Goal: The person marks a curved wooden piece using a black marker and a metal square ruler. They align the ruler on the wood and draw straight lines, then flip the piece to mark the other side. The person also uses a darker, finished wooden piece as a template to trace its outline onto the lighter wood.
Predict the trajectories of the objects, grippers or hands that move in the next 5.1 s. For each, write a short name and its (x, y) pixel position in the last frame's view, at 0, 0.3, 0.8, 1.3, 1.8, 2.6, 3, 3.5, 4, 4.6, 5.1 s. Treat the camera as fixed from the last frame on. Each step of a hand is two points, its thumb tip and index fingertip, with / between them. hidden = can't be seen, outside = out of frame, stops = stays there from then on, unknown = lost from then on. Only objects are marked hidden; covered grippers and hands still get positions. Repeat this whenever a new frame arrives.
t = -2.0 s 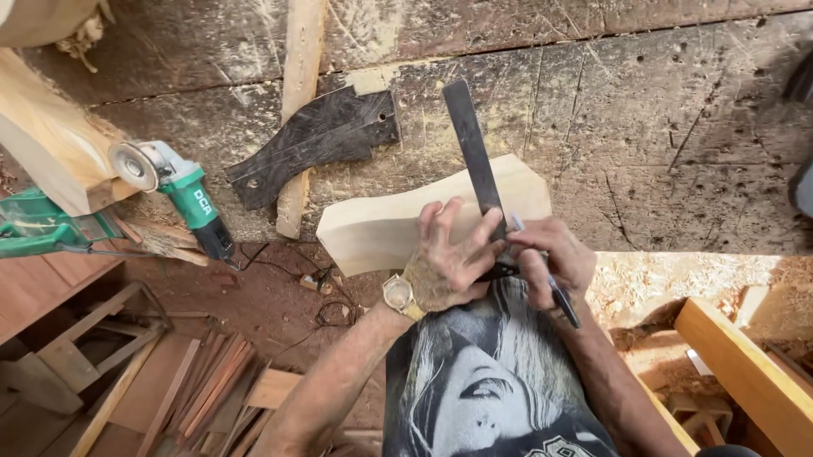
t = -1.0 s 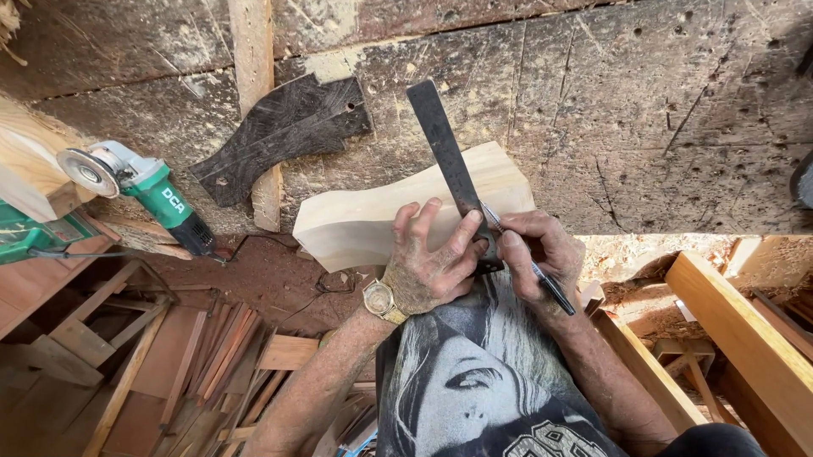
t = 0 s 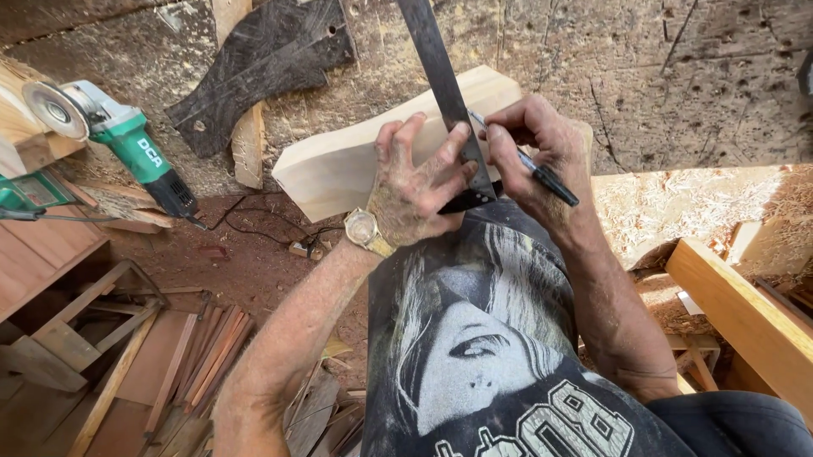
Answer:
light curved wooden piece: (394, 142) (396, 153) (376, 213) (376, 213) (398, 185) (408, 183) (403, 181) (411, 191) (406, 181) (405, 179) (398, 184)
metal square ruler: (448, 95) (456, 110) (433, 222) (443, 152) (445, 158) (454, 157) (455, 160) (456, 164) (455, 162) (452, 162) (447, 161)
black marker pen: (530, 165) (544, 218) (702, 339) (504, 217) (506, 188) (509, 178) (512, 179) (512, 183) (514, 183) (507, 180) (504, 177)
left hand: (466, 199)/(468, 168) (460, 218)/(468, 170) (409, 288)/(401, 273) (387, 111)/(385, 84) (418, 109)/(396, 70) (427, 116)/(411, 77) (428, 117)/(409, 75) (431, 125)/(412, 83) (430, 120)/(411, 76) (425, 124)/(409, 82) (420, 124)/(404, 84)
right hand: (496, 129)/(498, 126) (512, 183)/(512, 184) (710, 312)/(690, 237) (479, 218)/(494, 197) (467, 195)/(467, 195) (471, 198)/(470, 195) (473, 199)/(471, 197) (473, 201)/(472, 199) (473, 203)/(472, 202) (469, 201)/(467, 200) (463, 201)/(465, 199)

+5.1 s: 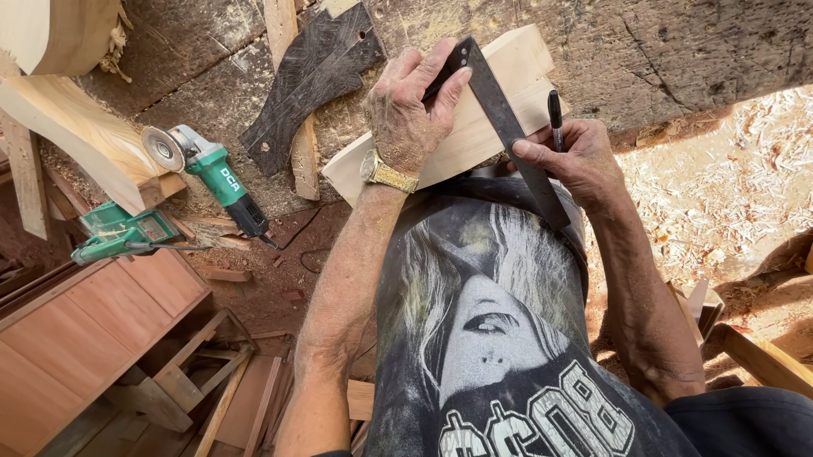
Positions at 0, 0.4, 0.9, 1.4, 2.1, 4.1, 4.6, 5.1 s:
light curved wooden piece: (453, 124) (453, 126) (468, 117) (421, 109) (434, 117) hidden hidden (426, 118)
metal square ruler: (497, 108) (497, 108) (606, 60) (779, 88) (452, 130) (520, 128) (519, 123) (510, 94)
black marker pen: (555, 118) (556, 118) (672, 101) (801, 160) (507, 191) (566, 137) (568, 133) (572, 120)
left hand: (467, 73)/(449, 41) (467, 74)/(449, 41) (443, 131)/(416, 77) (449, 163)/(409, 105) (436, 87)/(404, 39) unknown
right hand: (518, 148)/(521, 150) (519, 149)/(521, 151) (607, 122)/(602, 141) (713, 158)/(702, 175) (489, 220)/(480, 206) (540, 158)/(530, 135) (542, 151)/(533, 131) (537, 131)/(539, 141)

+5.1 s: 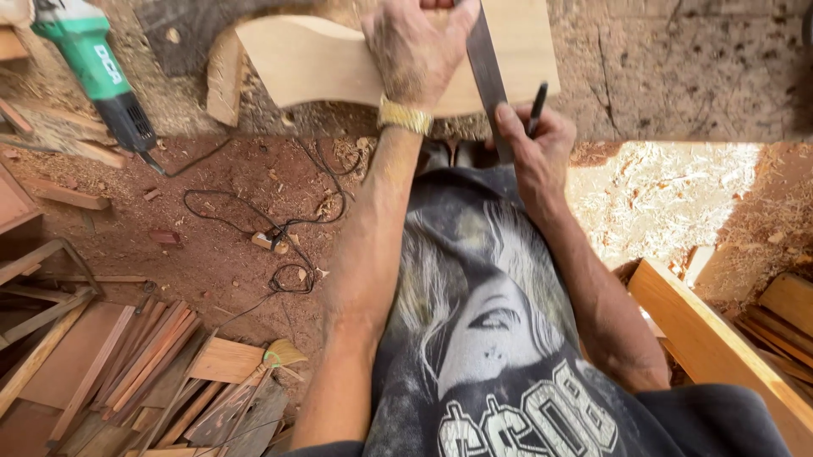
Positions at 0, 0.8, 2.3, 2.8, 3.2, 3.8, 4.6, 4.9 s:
light curved wooden piece: (387, 61) (416, 32) (409, 40) (400, 44) (393, 39) (387, 28) (381, 14) (379, 14)
metal square ruler: (485, 63) outside outside outside (497, 31) (495, 54) (491, 29) (488, 27)
black marker pen: (536, 108) (573, 143) (566, 152) (556, 124) (542, 84) (538, 75) (544, 66) (543, 62)
left hand: (477, 7)/(448, 15) outside outside outside (505, 65)/outside (496, 54)/(472, 5) (475, 79)/(446, 29) (485, 72)/(453, 19)
right hand: (504, 110)/(498, 122) (537, 142)/(535, 146) (530, 152)/(528, 155) (524, 123)/(521, 133) (508, 82)/(505, 95) (498, 87)/(497, 89) (503, 77)/(492, 65) (501, 75)/(489, 66)

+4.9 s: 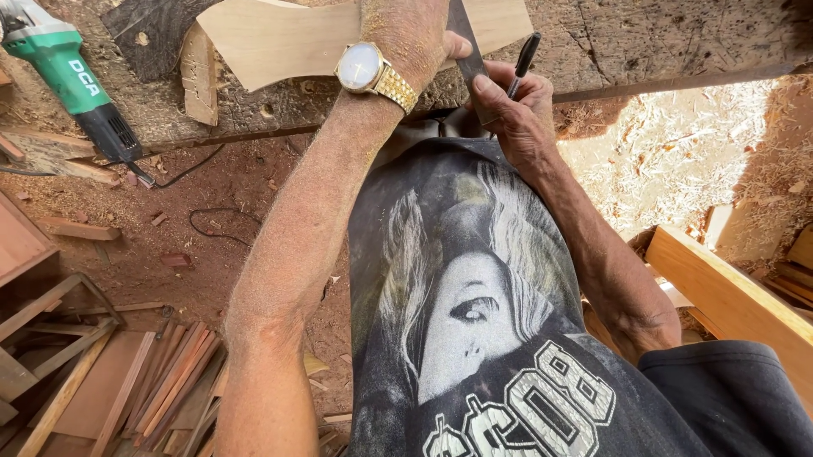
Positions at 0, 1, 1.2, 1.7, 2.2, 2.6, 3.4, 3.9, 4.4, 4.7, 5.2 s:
light curved wooden piece: (353, 34) (358, 55) (357, 53) (353, 51) (363, 48) (352, 54) (406, 54) stops
metal square ruler: (462, 34) (453, 54) (450, 54) (451, 58) (454, 54) outside outside stops
black marker pen: (523, 63) (510, 49) (504, 43) (505, 39) (547, 157) (536, 107) (720, 116) (529, 95) (459, 209) (483, 32) (369, 80)
dark curved wooden template: (155, 28) (155, 28) (155, 28) (155, 28) (155, 28) (155, 28) outside (366, 90) (331, 169) (312, 144) (307, 112)
left hand: (466, 79)/(426, 30) (461, 75)/outside (457, 73)/outside (457, 67)/(423, 27) (467, 75)/outside (460, 83)/outside (214, 63)/outside (310, 117)/(295, 29) (262, 166)/(253, 139) (265, 145)/(222, 107) (273, 150)/(174, 69)
right hand: (481, 82)/(469, 73) (483, 14)/(471, 12) (485, 7)/outside outside (514, 116)/(502, 126) (506, 99)/(506, 115) (701, 120)/(701, 125) (457, 158)/(562, 54) (460, 166)/(455, 154) (456, 103)/(475, 31) (395, 168)/(354, 48)

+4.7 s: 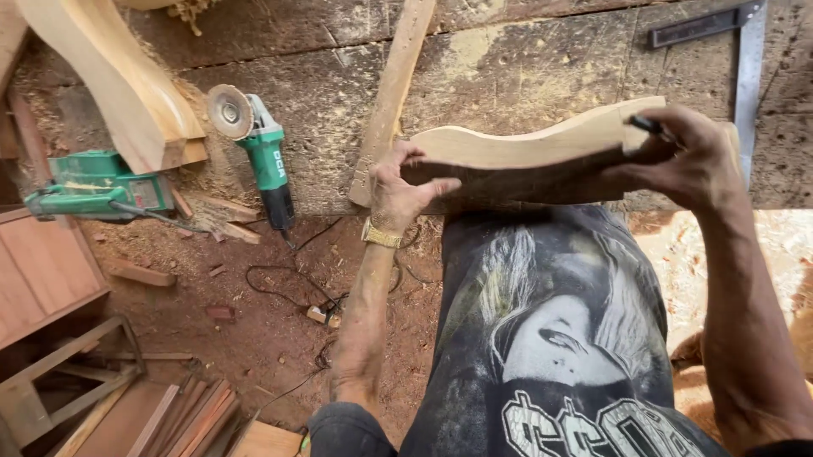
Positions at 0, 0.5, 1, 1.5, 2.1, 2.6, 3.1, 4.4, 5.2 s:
light curved wooden piece: (540, 143) (540, 143) (540, 143) (540, 143) (564, 130) (561, 132) (548, 133) (516, 138) (517, 135)
black marker pen: (645, 124) (551, 148) (556, 150) (558, 143) (599, 139) (590, 147) (575, 142) (560, 129) (564, 130)
dark curved wooden template: (527, 182) (522, 156) (545, 139) (559, 110) (481, 106) (468, 99) (501, 81) (587, 92) (593, 106)
left hand: (460, 185)/(429, 158) (445, 193)/(402, 131) (438, 191)/(432, 128) (452, 193)/(419, 118) (459, 155)/(422, 132) (450, 149)/(421, 118) (454, 148)/(435, 117) stops
right hand: (619, 166)/(636, 124) (551, 212)/(553, 127) (576, 201)/(566, 125) (566, 192)/(563, 114) (609, 194)/(595, 115) (605, 193)/(587, 115) (583, 190)/(579, 112) (586, 141)/(579, 99) (588, 144)/(585, 106)

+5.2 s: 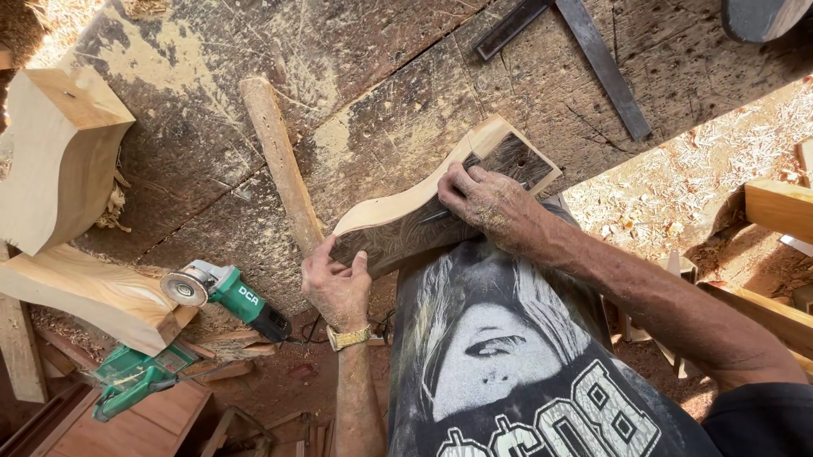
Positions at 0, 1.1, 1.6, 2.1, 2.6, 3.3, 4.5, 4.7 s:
light curved wooden piece: (426, 193) (452, 181) (450, 188) (445, 183) (427, 185) (422, 201) (434, 238) (434, 238)
metal square ruler: (594, 48) (594, 48) (594, 48) (594, 48) (594, 48) (594, 48) (616, 106) (570, 126)
black marker pen: (438, 215) (687, 199) (596, 225) (660, 208) (538, 121) (666, 40) (663, 161) (624, 224)
dark curved wooden template: (429, 221) (465, 202) (463, 208) (457, 208) (440, 212) (437, 229) (249, 213) (232, 255)
left hand: (363, 255)/(332, 235) (472, 218)/(434, 185) (473, 220)/(434, 189) (471, 222)/(434, 190) (467, 220)/(432, 189) (478, 245)/(432, 197) (293, 261)/(265, 254) (319, 268)/(257, 278)
right hand: (471, 212)/(445, 184) (684, 197)/(637, 194) (568, 215)/(563, 207) (632, 174)/(624, 171) (512, 125)/(513, 128) (639, 54)/(649, 67) (619, 180)/(609, 179) (589, 244)/(585, 228)

